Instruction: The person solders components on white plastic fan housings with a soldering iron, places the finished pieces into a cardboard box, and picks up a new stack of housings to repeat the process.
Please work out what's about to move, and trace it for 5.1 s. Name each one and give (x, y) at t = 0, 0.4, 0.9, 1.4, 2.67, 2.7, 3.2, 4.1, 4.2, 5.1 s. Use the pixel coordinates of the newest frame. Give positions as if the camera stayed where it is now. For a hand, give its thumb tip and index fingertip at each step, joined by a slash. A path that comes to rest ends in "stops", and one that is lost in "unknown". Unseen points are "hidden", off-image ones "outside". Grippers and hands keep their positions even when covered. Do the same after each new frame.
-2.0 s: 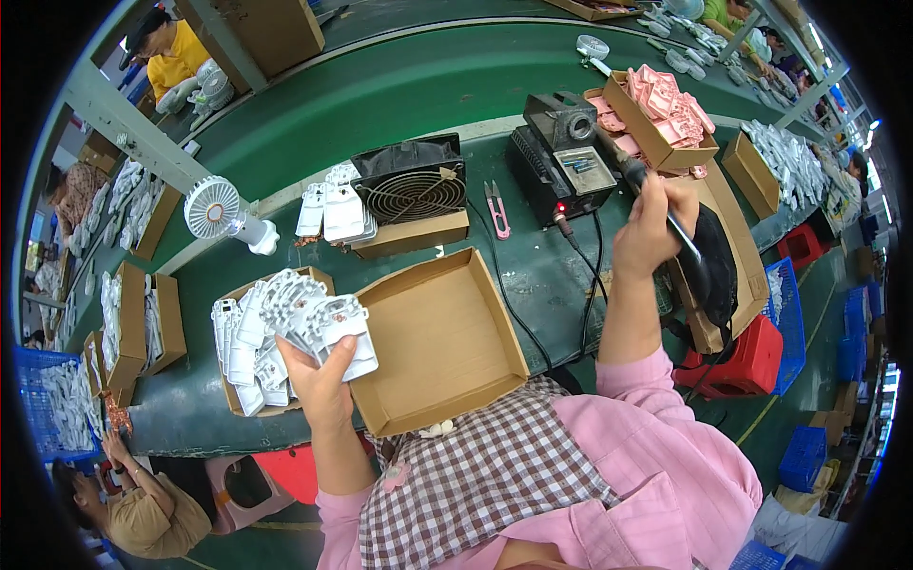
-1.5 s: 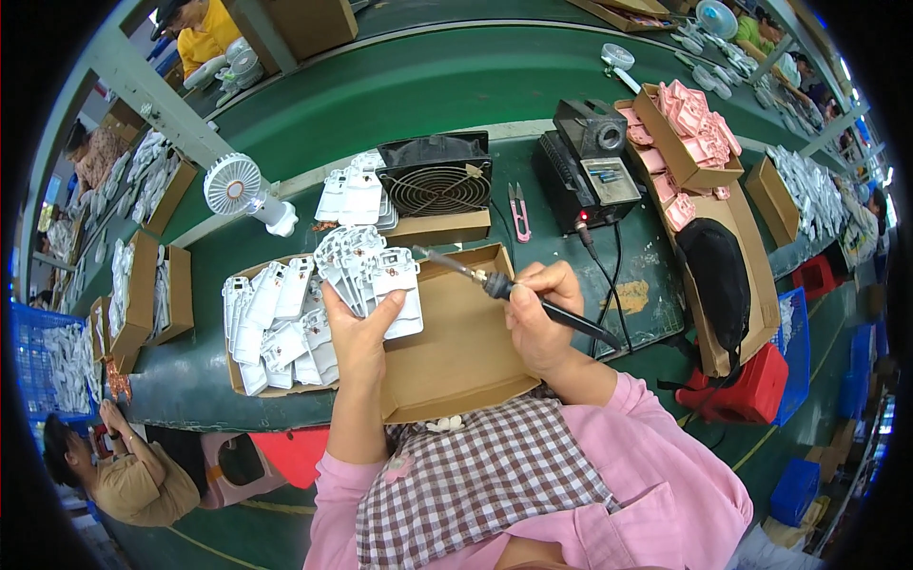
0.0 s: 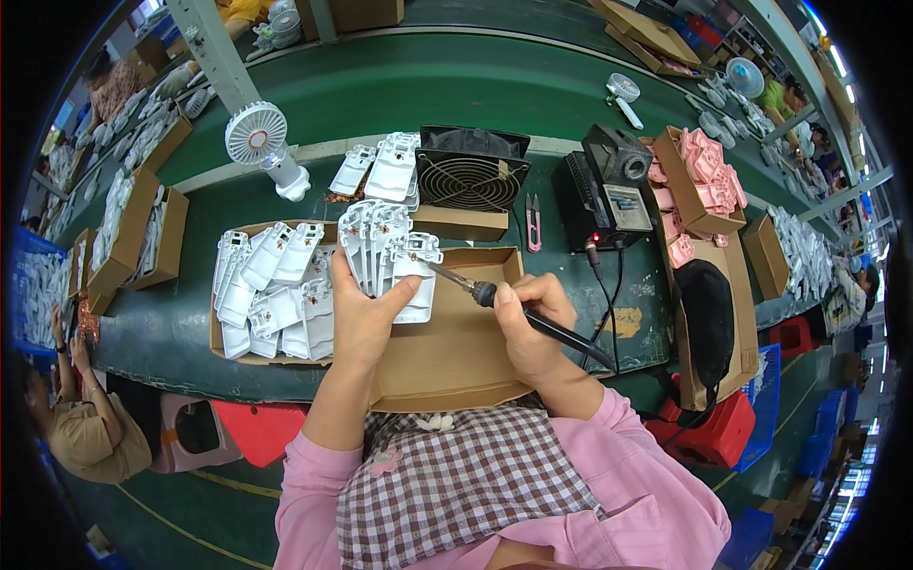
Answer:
stack of white fan housings: (377, 247) (378, 249) (380, 250) (383, 250) (385, 250) (385, 250) (391, 250) (386, 242) (385, 240) (398, 260)
white plastic fan housing: (414, 278) (414, 280) (413, 283) (417, 291) (444, 364) stops
white plastic fan housing: hidden hidden hidden hidden (401, 295) (401, 295) (406, 297) (397, 305) (399, 308) (476, 357)
left hand: (414, 278)/(369, 237) (415, 281)/(372, 242) (416, 281)/(374, 243) (427, 290)/(382, 242) (397, 281)/(384, 244) (397, 281)/(384, 244) (402, 285)/(393, 250) (393, 280)/(409, 255) (384, 268)/(408, 252) (410, 280)/(400, 261)
right hand: (495, 292)/(510, 299) (497, 289)/(512, 298) (493, 291)/(509, 298) (520, 297)/(533, 304) (494, 295)/(506, 306) (494, 295)/(506, 306) (498, 294)/(509, 303) (518, 301)/(530, 308) (519, 301)/(531, 308) (507, 290)/(518, 300)

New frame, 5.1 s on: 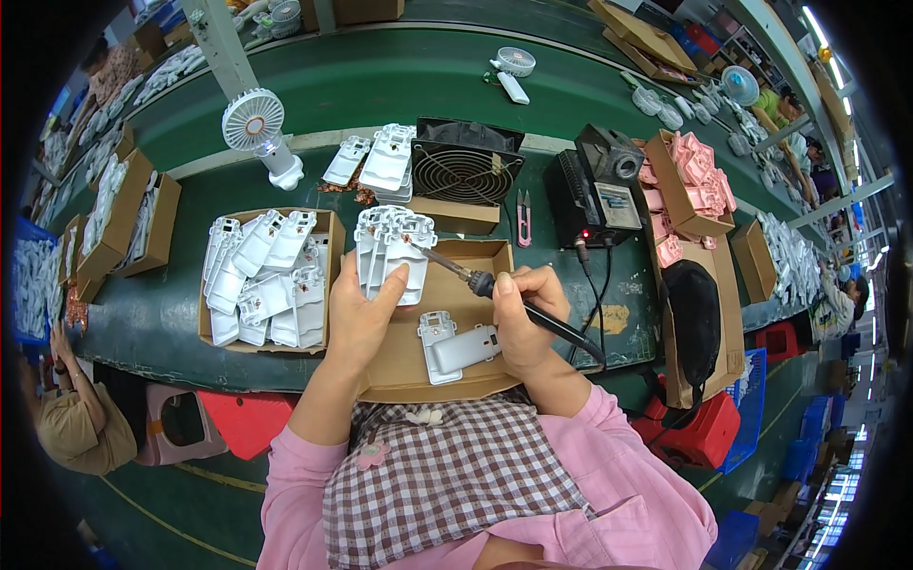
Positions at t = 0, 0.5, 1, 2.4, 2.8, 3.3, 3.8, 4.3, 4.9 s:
stack of white fan housings: (389, 249) (392, 249) (395, 253) (370, 243) stops
white plastic fan housing: (409, 261) (411, 261) (415, 264) (424, 300) (434, 307) stops
left hand: (402, 270)/(392, 251) (403, 272)/(393, 252) (405, 273)/(397, 256) (398, 267)/(383, 236) (391, 266)/(369, 241) stops

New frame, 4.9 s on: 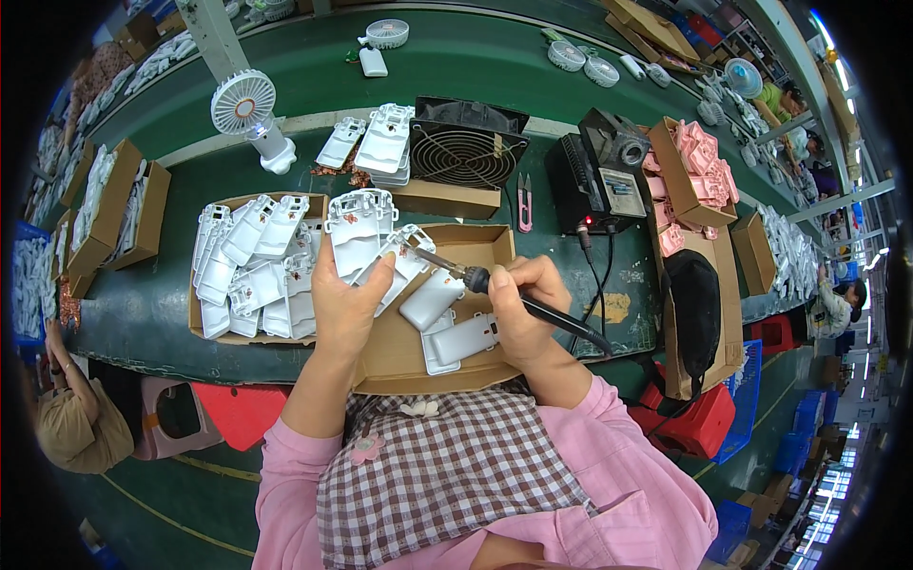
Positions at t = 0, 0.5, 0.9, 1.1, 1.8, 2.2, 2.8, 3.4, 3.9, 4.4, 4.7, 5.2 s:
stack of white fan housings: (361, 234) (393, 251) (396, 253) (395, 254) (398, 255) (400, 256) (400, 256) (391, 257) (392, 259) stops
white plastic fan housing: (401, 266) (464, 312) stops
left hand: (390, 259)/(367, 227) (390, 246)/(394, 250) (395, 252)/(387, 251) (393, 255)/(385, 251) (397, 256)/(390, 251) (400, 260)/(393, 253) (401, 261)/(393, 253) (393, 251)/(397, 249) (393, 254)/(396, 249) (395, 257)/(400, 248) stops
right hand: (492, 275)/(506, 285) (502, 273)/(514, 282) (494, 272)/(507, 283) (492, 274)/(505, 284) (499, 270)/(509, 281) (493, 266)/(505, 278) (510, 269)/(522, 282) (484, 273)/(497, 281) stops

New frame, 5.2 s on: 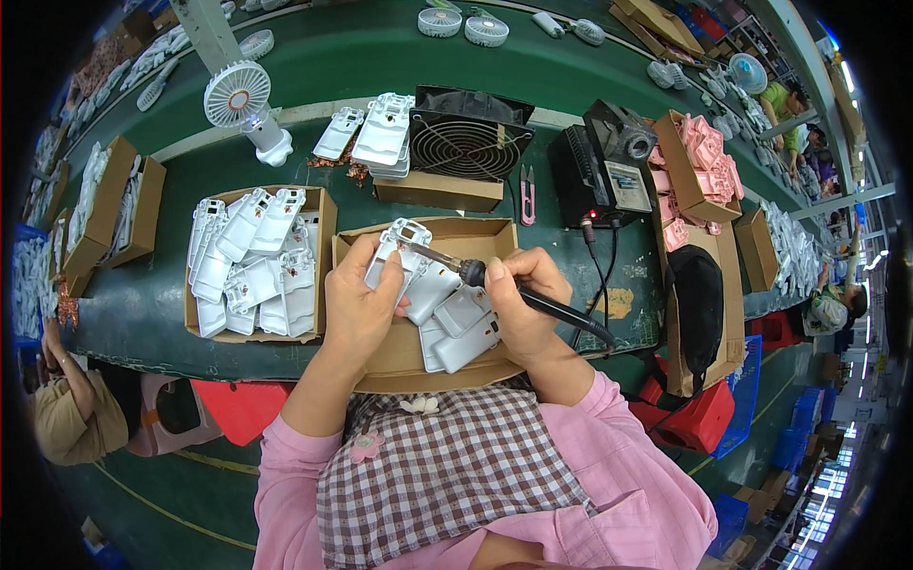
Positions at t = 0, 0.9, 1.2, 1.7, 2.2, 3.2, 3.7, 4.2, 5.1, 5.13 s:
soldering iron: (494, 281) (510, 275) (505, 275) (501, 276) (503, 276) (501, 274) (503, 273) (506, 274) stops
stack of white fan housings: (397, 256) (392, 275) stops
stack of white fan housings: (242, 225) (242, 225) (242, 225) (262, 216) (243, 211) (203, 247) (220, 242) (217, 234) (235, 246) (251, 246)
left hand: (397, 254)/(403, 243) (334, 276)/(298, 252) (295, 304)/(273, 295) (268, 221)/(249, 235) (242, 218)/(242, 207) (205, 254)/(196, 239) (235, 271)/(199, 233) (226, 243)/(211, 226) (229, 277)/(252, 204) (249, 279)/(266, 202)
right hand: (488, 266)/(498, 274) (506, 261)/(515, 272) (502, 259)/(509, 272) stops

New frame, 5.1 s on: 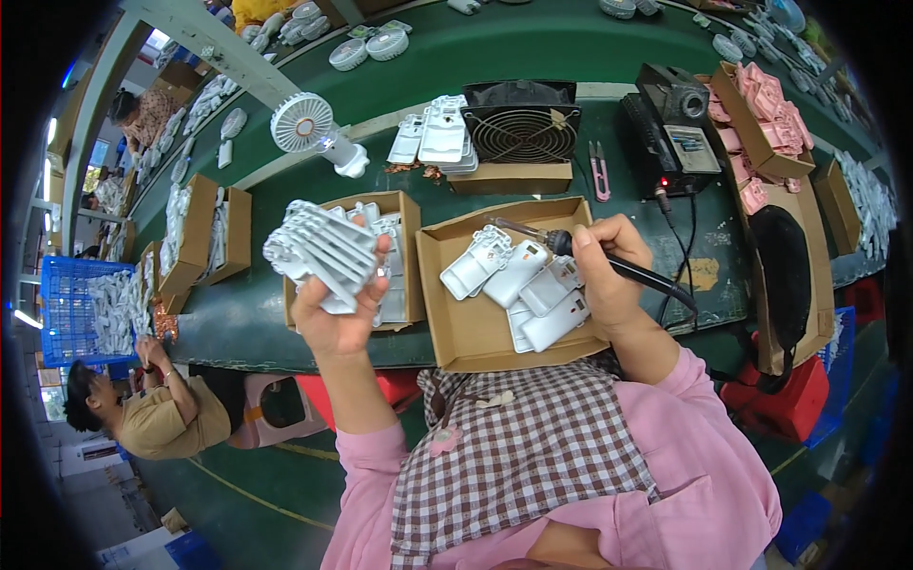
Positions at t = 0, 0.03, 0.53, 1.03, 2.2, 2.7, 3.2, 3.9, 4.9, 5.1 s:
soldering iron: (583, 251) (583, 251) (586, 263) (572, 262) (571, 260) (581, 259) (578, 267) (565, 264) stops
stack of white fan housings: (322, 254) (337, 252) (444, 224) (444, 223) (450, 225) (450, 224) (442, 221) (445, 220) (452, 221) (453, 220)
white plastic fan housing: hidden hidden (464, 242) (465, 242) (468, 245) (466, 246) (505, 256) stops
left hand: (319, 280)/(333, 216) (336, 279)/(345, 213) (482, 243)/(424, 203) (481, 244)/(435, 206) (483, 246)/(438, 209) (485, 248)/(439, 208) (462, 237)/(437, 209) (466, 241)/(439, 213) stops
right hand: (577, 234)/(583, 243) (578, 234)/(584, 244) (585, 253)/(591, 250) (563, 251)/(574, 255) (564, 248)/(573, 253) (576, 250)/(587, 254) (574, 257)/(582, 261) (557, 252)/(567, 257) stops

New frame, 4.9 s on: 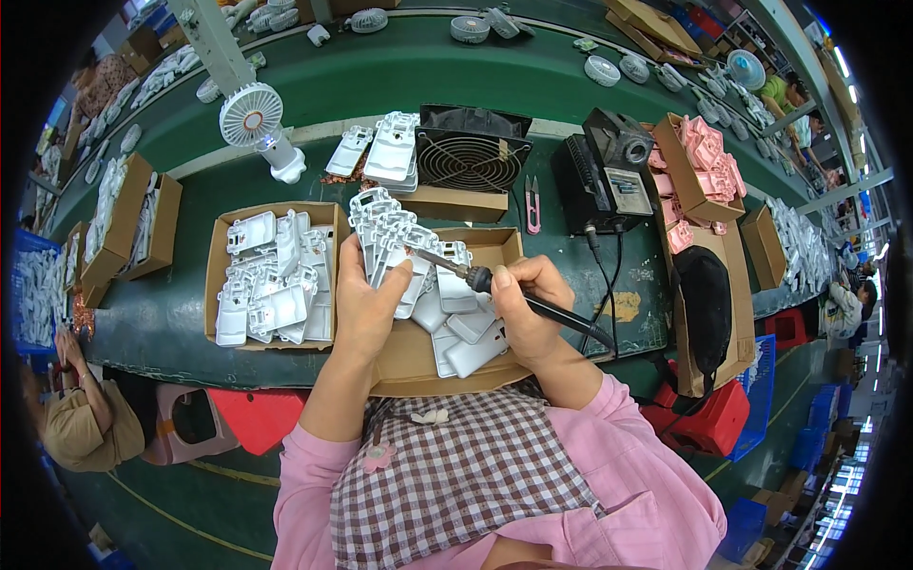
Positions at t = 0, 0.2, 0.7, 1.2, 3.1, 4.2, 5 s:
right hand: (494, 276)/(504, 283) (493, 275)/(503, 282) (519, 280)/(523, 286) (498, 280)/(504, 285) (511, 276)/(519, 285) (489, 280)/(498, 286) (492, 275)/(500, 282)

